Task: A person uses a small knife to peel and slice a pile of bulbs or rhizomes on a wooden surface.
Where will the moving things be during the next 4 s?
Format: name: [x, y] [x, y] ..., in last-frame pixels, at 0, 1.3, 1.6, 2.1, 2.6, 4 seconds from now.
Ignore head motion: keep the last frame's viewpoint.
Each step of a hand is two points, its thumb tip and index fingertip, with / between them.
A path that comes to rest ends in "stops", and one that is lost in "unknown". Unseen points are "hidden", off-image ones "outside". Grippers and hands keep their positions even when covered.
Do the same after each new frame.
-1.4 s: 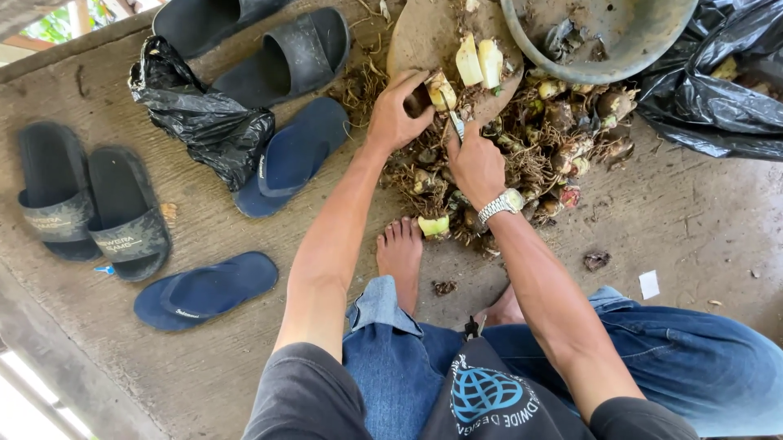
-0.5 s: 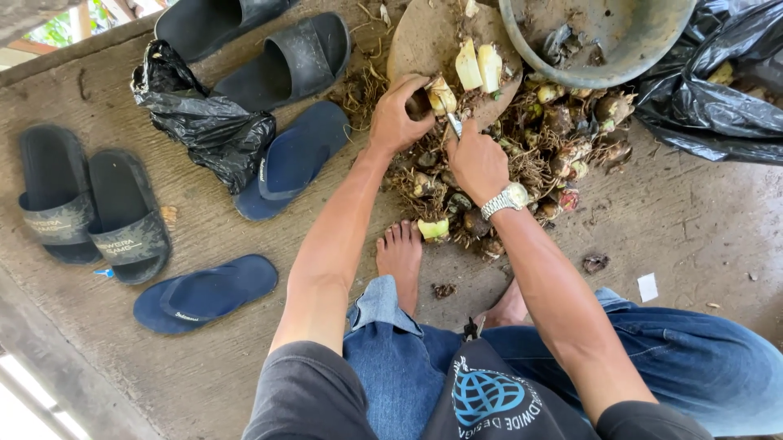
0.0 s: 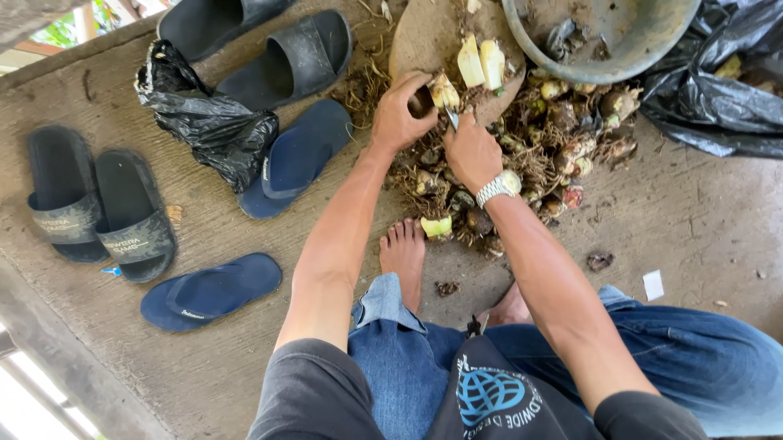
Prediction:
metal utility knife: [453, 117] [522, 138] [538, 142] [537, 142] [542, 139] [481, 124]
yellowish trimmed bulb: [443, 93] [514, 42] hidden hidden hidden hidden
pale peeled bulb piece: [470, 64] [470, 64] [470, 64] [470, 64] [470, 64] [441, 88]
left hand: [435, 111]/[432, 75] [517, 71]/[510, 20] [470, 148]/[474, 128] [461, 179]/[467, 143] [479, 148]/[477, 125] [422, 89]/[449, 64]
right hand: [453, 130]/[466, 130] [512, 142]/[505, 154] [533, 142]/[519, 150] [534, 141]/[518, 148] [534, 136]/[522, 148] [473, 126]/[482, 139]

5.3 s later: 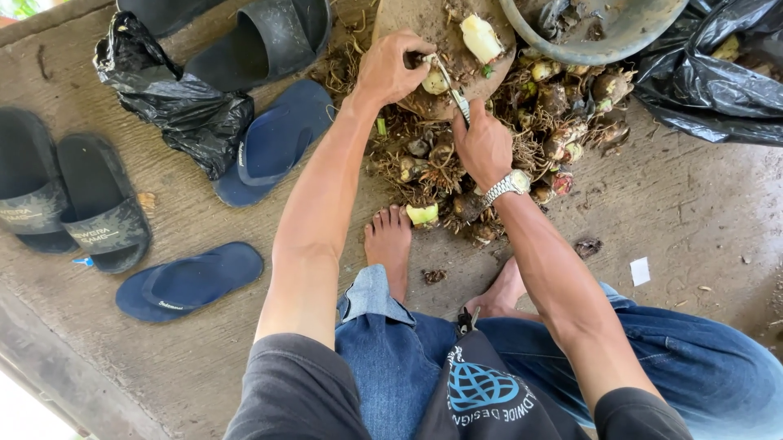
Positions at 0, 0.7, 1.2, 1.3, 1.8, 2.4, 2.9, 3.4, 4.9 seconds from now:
metal utility knife: [459, 99] [458, 99] [458, 98] [458, 103] [457, 98] [471, 130] [462, 109] [456, 101] [466, 121]
left hand: [424, 67]/[431, 55] [426, 63]/[432, 53] [428, 63]/[435, 55] [427, 67]/[435, 57] [428, 74]/[435, 59] [429, 74]/[436, 62] [431, 73]/[435, 57] [431, 73]/[434, 60] [422, 82]/[447, 65]
right hand: [459, 109]/[470, 119] [460, 112]/[470, 121] [459, 111]/[470, 116] [460, 116]/[469, 124] [460, 113]/[470, 118] [473, 141]/[483, 148] [463, 120]/[472, 127] [457, 115]/[469, 121] [466, 132]/[478, 135]

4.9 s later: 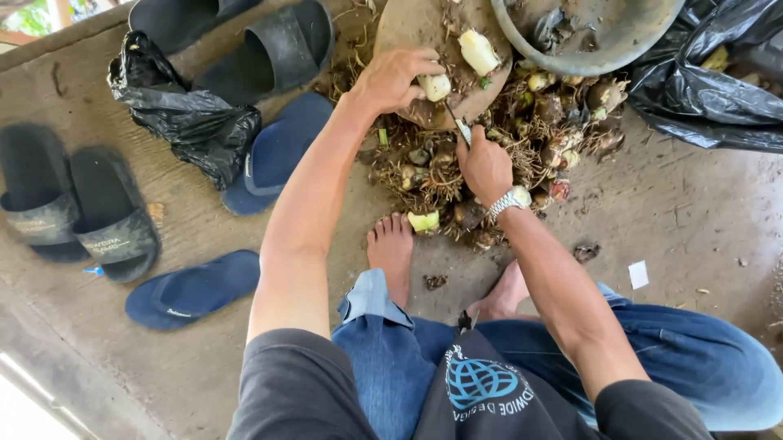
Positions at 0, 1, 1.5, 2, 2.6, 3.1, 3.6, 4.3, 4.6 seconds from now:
metal utility knife: [462, 128] [450, 107] [459, 121] [460, 123] [452, 111] [454, 112] [463, 131] stops
pale peeled bulb piece: [434, 86] [432, 85] [436, 84] [439, 87] [440, 84] [440, 84] [440, 80] outside hidden
left hand: [419, 91]/[443, 74] [415, 95]/[440, 72] [417, 94]/[443, 72] [424, 99]/[446, 72] [418, 91]/[444, 69] [417, 93]/[444, 72] [428, 88]/[445, 65] [489, 14]/outside [465, 71]/[456, 49]
right hand: [462, 139]/[475, 142] [449, 117]/[461, 117] [459, 133]/[470, 135] [459, 135]/[469, 140] [452, 119]/[464, 119] [455, 124]/[466, 130] [464, 140]/[473, 146] stops

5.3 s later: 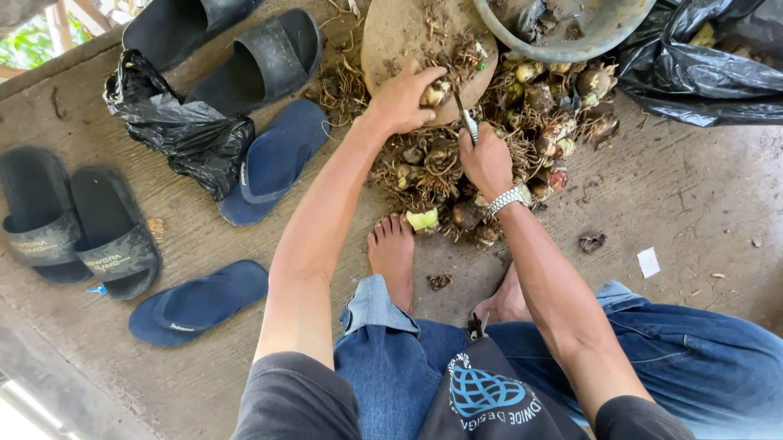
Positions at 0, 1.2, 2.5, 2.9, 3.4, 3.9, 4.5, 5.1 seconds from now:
metal utility knife: [469, 125] [528, 111] [529, 110] [540, 94] [496, 109] [469, 121] [452, 118] [452, 120]
thick pale bulb piece: [434, 93] [476, 116] [481, 124] [485, 117] [453, 100] [429, 92] stops
left hand: [425, 113]/[445, 67] [485, 129]/[484, 100] [480, 103]/[478, 106] [411, 83]/[410, 92] [441, 110]/[447, 89] [408, 87]/[431, 80] [410, 83]/[433, 84] [412, 81]/[437, 85]
right hand: [467, 132]/[474, 144] [506, 114]/[501, 93] [489, 126]/[494, 99] [513, 111]/[502, 85] [477, 100]/[472, 99] [465, 129]/[477, 111] [451, 123]/[457, 105] [455, 127]/[461, 109]

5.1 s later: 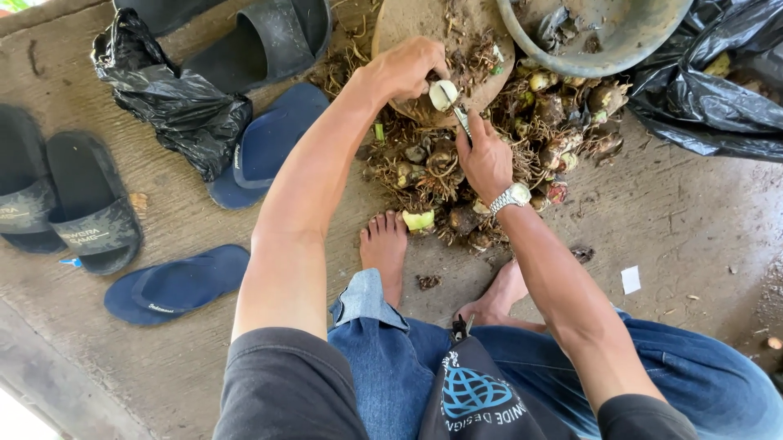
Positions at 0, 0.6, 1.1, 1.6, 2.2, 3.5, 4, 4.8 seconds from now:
metal utility knife: [461, 120] [462, 123] [464, 129] [464, 132] [463, 125] [462, 120] [473, 133] [467, 126]
left hand: [423, 75]/[448, 82] [423, 74]/[433, 82] [419, 70]/[431, 79] [434, 94]/[443, 78] [435, 82]/[448, 79] [429, 91]/[434, 79] [428, 93]/[433, 81] [435, 96]/[443, 85]
right hand: [463, 128]/[471, 110] [464, 131]/[470, 114] [464, 139]/[472, 133] [465, 141]/[474, 138] [463, 133]/[473, 131] [463, 134]/[475, 128] [471, 146]/[484, 143] [466, 136]/[480, 129]

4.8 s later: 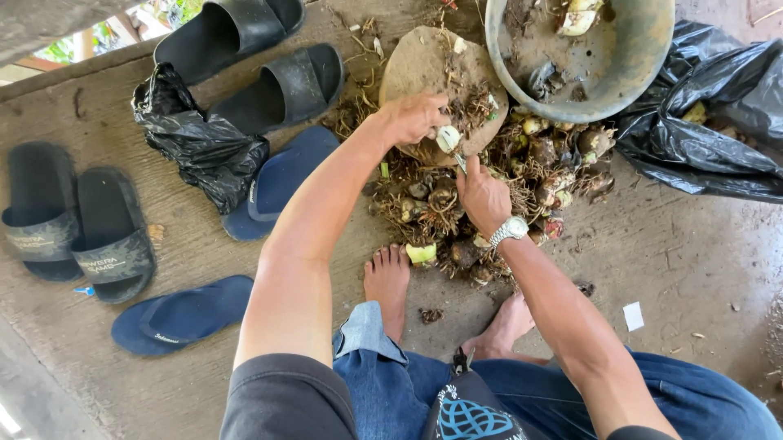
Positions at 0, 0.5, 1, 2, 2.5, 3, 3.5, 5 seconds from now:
metal utility knife: [460, 161] [463, 166] [458, 159] [459, 157] [455, 152] [451, 147] [453, 152] [500, 169]
thick pale bulb piece: [448, 138] [449, 138] [442, 131] [429, 135] [430, 134] [429, 134] [431, 139] [609, 51]
left hand: [431, 136]/[438, 127] [433, 138]/[439, 127] [424, 124]/[440, 109] [419, 128]/[430, 114] [418, 116]/[425, 121] [411, 114]/[424, 122] [419, 130]/[433, 120] [449, 172]/[451, 160]
right hand: [459, 171]/[472, 164] [462, 173]/[474, 170] [458, 169]/[470, 154] [458, 163]/[472, 164] [457, 158]/[466, 156] [455, 156]/[466, 156] [456, 160]/[469, 159] [487, 167]/[494, 176]

